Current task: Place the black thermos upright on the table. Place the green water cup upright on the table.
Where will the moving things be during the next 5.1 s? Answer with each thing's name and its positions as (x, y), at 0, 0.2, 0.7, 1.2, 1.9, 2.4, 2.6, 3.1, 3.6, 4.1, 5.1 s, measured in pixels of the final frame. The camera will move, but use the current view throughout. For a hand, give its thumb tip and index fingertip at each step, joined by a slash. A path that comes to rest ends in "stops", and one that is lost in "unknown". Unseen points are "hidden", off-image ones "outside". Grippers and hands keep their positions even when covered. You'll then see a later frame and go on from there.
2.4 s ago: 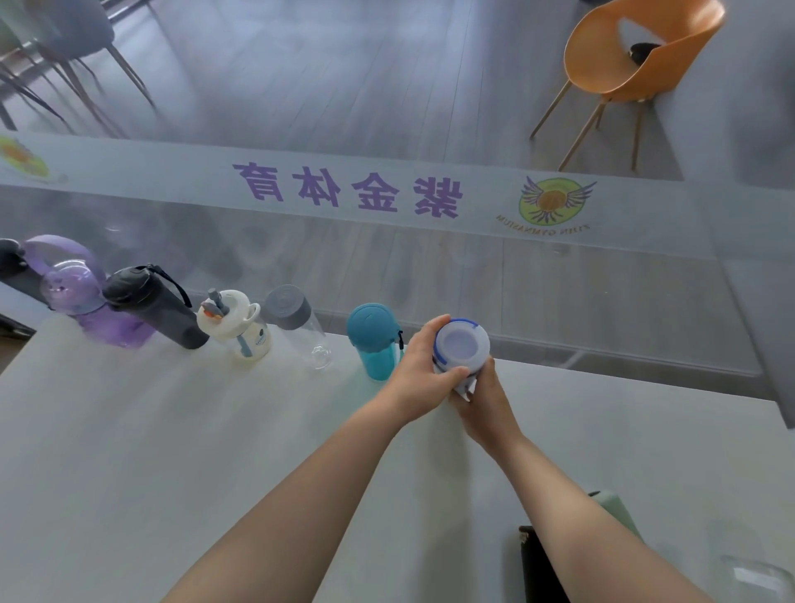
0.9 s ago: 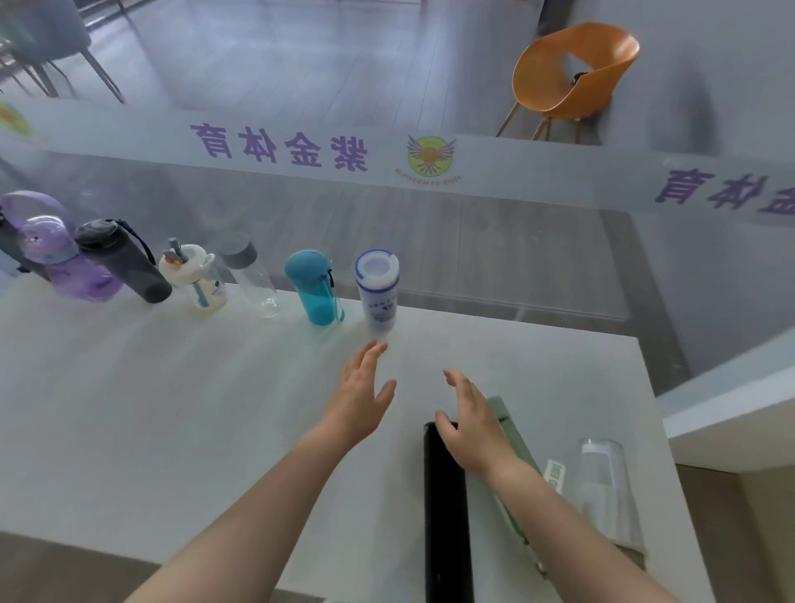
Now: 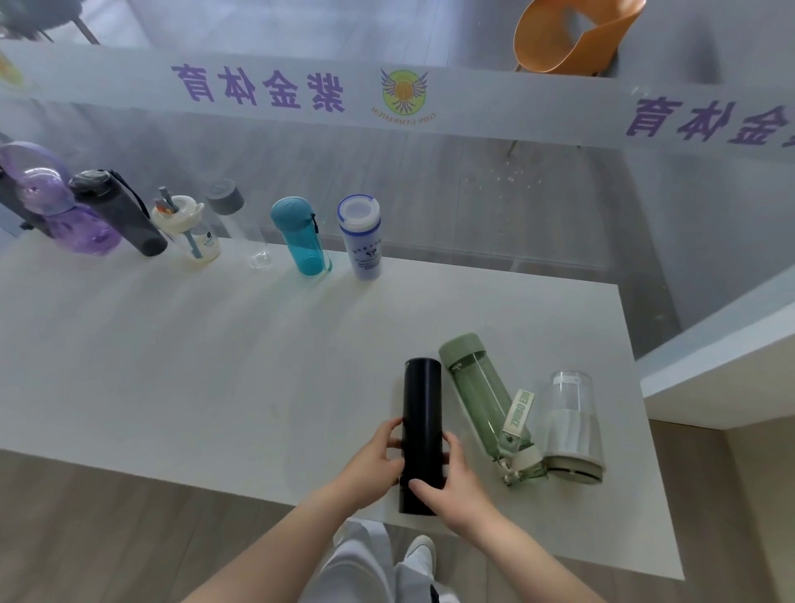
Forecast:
black thermos: (422, 435) (425, 430) (427, 413) (420, 374) (417, 345) (422, 279) (422, 262) (421, 242) stops
left hand: (398, 461)/(404, 420) (393, 464)/(415, 407) (417, 432)/(422, 371) (421, 405)/(418, 374) (418, 372)/(408, 342) (419, 295)/(410, 268) (419, 275)/(412, 254) (417, 255)/(412, 236) (423, 249)/(412, 235) (425, 248)/(418, 232) (456, 400)/(462, 364)
right hand: (411, 482)/(438, 430) (416, 472)/(442, 425) (440, 404)/(427, 414) (411, 389)/(432, 336) (406, 348)/(421, 294) (409, 263)/(428, 218) (409, 243)/(428, 199) (408, 219)/(428, 179) (413, 219)/(424, 175) (411, 220)/(437, 180) (502, 411)/(518, 368)

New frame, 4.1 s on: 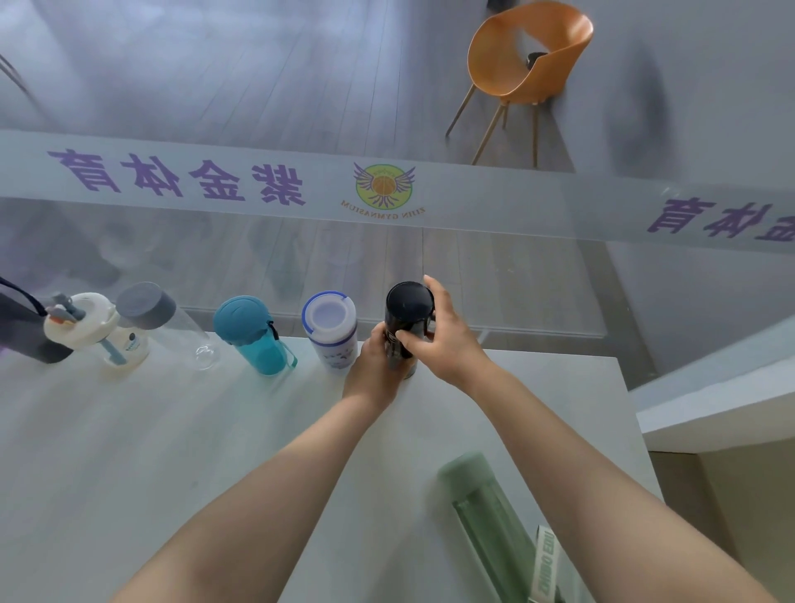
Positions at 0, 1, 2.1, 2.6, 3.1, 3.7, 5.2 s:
green water bottle: (497, 535) (497, 535) outside outside outside outside (534, 588)
transparent glass cup with gray lid: (605, 532) (605, 532) (605, 532) (605, 532) (605, 532) (671, 544) (650, 562)
left hand: (414, 353)/(403, 331) (473, 567)/(474, 512) outside outside outside outside outside/(503, 562)
right hand: (398, 333)/(425, 277) (533, 586)/(542, 514) outside outside outside (677, 568)/(698, 513) (643, 568)/(642, 577)

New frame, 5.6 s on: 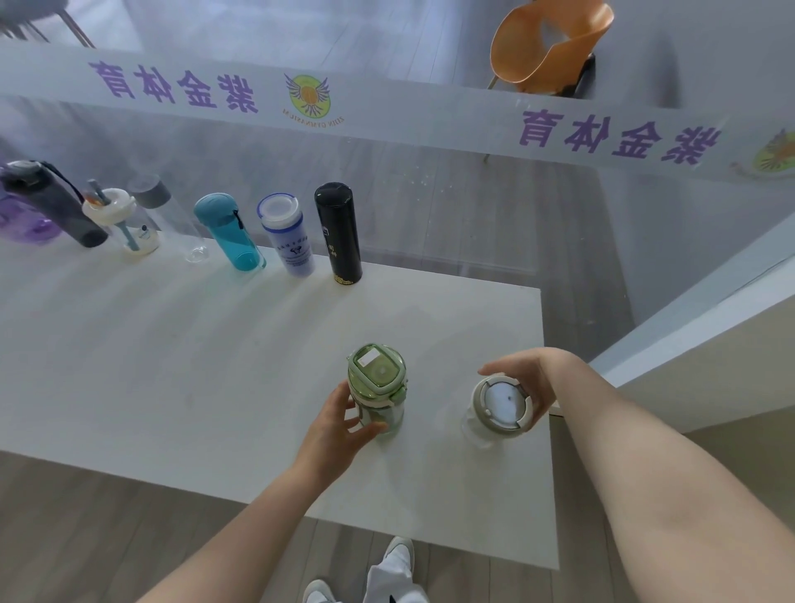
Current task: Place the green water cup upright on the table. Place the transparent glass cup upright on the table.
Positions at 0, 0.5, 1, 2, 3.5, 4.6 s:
green water bottle: (378, 388) (380, 373) (386, 348) (400, 234) stops
transparent glass cup with gray lid: (498, 410) (495, 408) (495, 408) (495, 408) (488, 417) (482, 293)
left hand: (383, 424)/(369, 381) (383, 412)/(371, 371) (386, 383)/(380, 347) (403, 258)/(397, 227) (493, 448)/(482, 395) (483, 311)/(477, 283)
right hand: (476, 378)/(489, 397) (405, 379)/(402, 344) (369, 368)/(392, 318) (387, 241)/(406, 214) (489, 450)/(524, 383) (476, 287)/(508, 262)

